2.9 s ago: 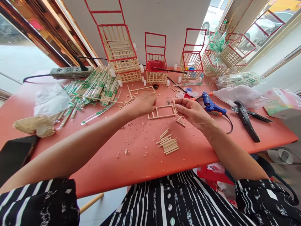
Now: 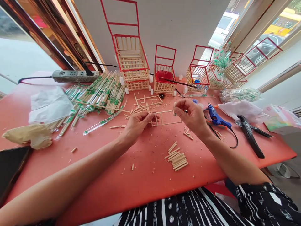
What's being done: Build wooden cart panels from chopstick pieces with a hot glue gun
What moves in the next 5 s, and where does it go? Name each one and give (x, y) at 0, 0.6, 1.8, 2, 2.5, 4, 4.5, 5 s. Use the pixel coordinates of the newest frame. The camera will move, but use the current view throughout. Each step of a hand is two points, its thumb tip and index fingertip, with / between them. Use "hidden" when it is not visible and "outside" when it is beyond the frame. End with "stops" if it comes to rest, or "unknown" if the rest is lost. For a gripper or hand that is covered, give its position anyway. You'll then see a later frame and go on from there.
ladder-like wooden chopstick panel: (165, 117) (163, 116) (161, 119) (160, 122) stops
left hand: (159, 112)/(158, 119) (157, 111)/(156, 117) (162, 118)/(162, 119) (165, 117)/(163, 122) (166, 119)/(161, 123) (161, 118)/(158, 122) (163, 119)/(159, 124) (163, 120)/(159, 124)
right hand: (173, 107)/(175, 108) (166, 115)/(168, 115) (164, 119)/(164, 120) (163, 120)/(163, 121) (162, 121)/(162, 122) stops

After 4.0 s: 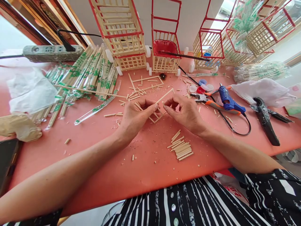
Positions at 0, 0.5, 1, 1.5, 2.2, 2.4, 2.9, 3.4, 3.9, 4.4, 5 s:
ladder-like wooden chopstick panel: (161, 107) (162, 108) (162, 108) (161, 110) (160, 108) (159, 105) (166, 104) (166, 103) (163, 95) (158, 94) (162, 102)
left hand: (163, 103)/(160, 108) (166, 105)/(161, 110) (166, 105)/(161, 111) (163, 107)/(160, 112) (160, 104)/(158, 108) (156, 100)/(155, 103) (167, 105)/(162, 101) (168, 113)/(164, 103) (165, 107)/(156, 106) (161, 104)/(153, 104) (165, 111)/(159, 111)
right hand: (164, 106)/(164, 109) (164, 106)/(165, 109) (163, 107)/(163, 108) (164, 108)/(165, 111) (164, 104)/(169, 109) (173, 90)/(175, 93) (173, 93)/(174, 99) (175, 88)/(172, 99) (172, 92)/(169, 101) (176, 91)/(174, 93) (161, 103)/(164, 110)

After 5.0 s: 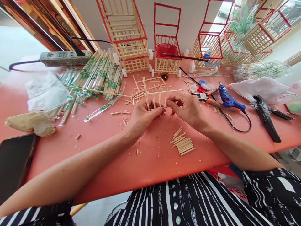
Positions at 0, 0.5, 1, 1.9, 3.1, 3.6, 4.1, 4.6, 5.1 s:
ladder-like wooden chopstick panel: (164, 100) (165, 101) (164, 102) (161, 94) (164, 108) (163, 107) (162, 107) (166, 101) (166, 103)
left hand: (167, 108)/(162, 108) (167, 110)/(162, 111) (167, 111)/(163, 110) (166, 104)/(160, 105) (170, 107)/(161, 107) (170, 105)/(162, 105) (170, 104)/(162, 106) (169, 105)/(163, 105) (174, 111)/(164, 111)
right hand: (164, 101)/(166, 107) (162, 103)/(167, 109) (163, 103)/(166, 108) (179, 81)/(180, 85) (165, 100)/(166, 105) (166, 99)/(166, 103) (165, 99)/(165, 102) (173, 91)/(171, 97) (170, 92)/(169, 100)

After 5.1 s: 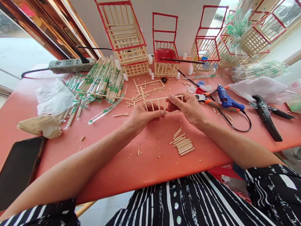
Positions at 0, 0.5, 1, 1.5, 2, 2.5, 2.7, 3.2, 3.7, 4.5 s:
ladder-like wooden chopstick panel: (164, 105) (161, 101) (160, 102) (161, 102) (160, 102) (161, 102) (162, 102) (161, 107) (164, 110) (163, 112)
left hand: (172, 113)/(163, 113) (168, 107)/(161, 108) (167, 107)/(160, 109) (167, 108)/(161, 110) (167, 108)/(161, 110) (165, 106)/(161, 107) (159, 100)/(159, 98) (168, 106)/(163, 108) (172, 110)/(166, 110) (172, 112)/(165, 112)
right hand: (167, 95)/(167, 102) (159, 106)/(166, 111) (159, 107)/(167, 114) (158, 107)/(167, 114) (158, 107)/(167, 114) (158, 106)/(167, 113) (159, 104)/(168, 112) (163, 100)/(165, 106) (162, 105)/(167, 108) (165, 107)/(168, 110)

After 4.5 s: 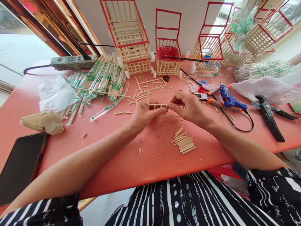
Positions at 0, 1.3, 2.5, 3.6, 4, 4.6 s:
ladder-like wooden chopstick panel: (166, 110) (168, 104) (172, 106) (171, 98) stops
left hand: (174, 110)/(167, 110) (172, 108)/(166, 106) (170, 101)/(169, 106) (156, 92)/(152, 92) (154, 90)/(150, 92) (158, 94)/(158, 97)
right hand: (167, 105)/(170, 109) (171, 97)/(173, 105) (167, 102)/(175, 104) (173, 91)/(176, 100) (171, 94)/(172, 103) (177, 85)/(173, 100)

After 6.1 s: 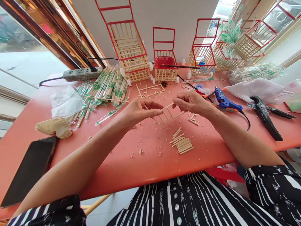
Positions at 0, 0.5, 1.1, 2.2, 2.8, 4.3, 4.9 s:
ladder-like wooden chopstick panel: (168, 113) (168, 117) (167, 101) (166, 107) (166, 108) (166, 106) (162, 103)
left hand: (165, 111)/(163, 109) (166, 115)/(164, 115) (164, 108)/(159, 105) (164, 110)/(161, 110) (161, 110)/(160, 110) (165, 109)/(160, 109) (160, 106)/(156, 107)
right hand: (169, 102)/(173, 109) (170, 95)/(169, 104) (166, 101)/(166, 106) (160, 110)/(166, 113) (159, 110)/(166, 113) (162, 103)/(166, 111) (163, 103)/(167, 109)

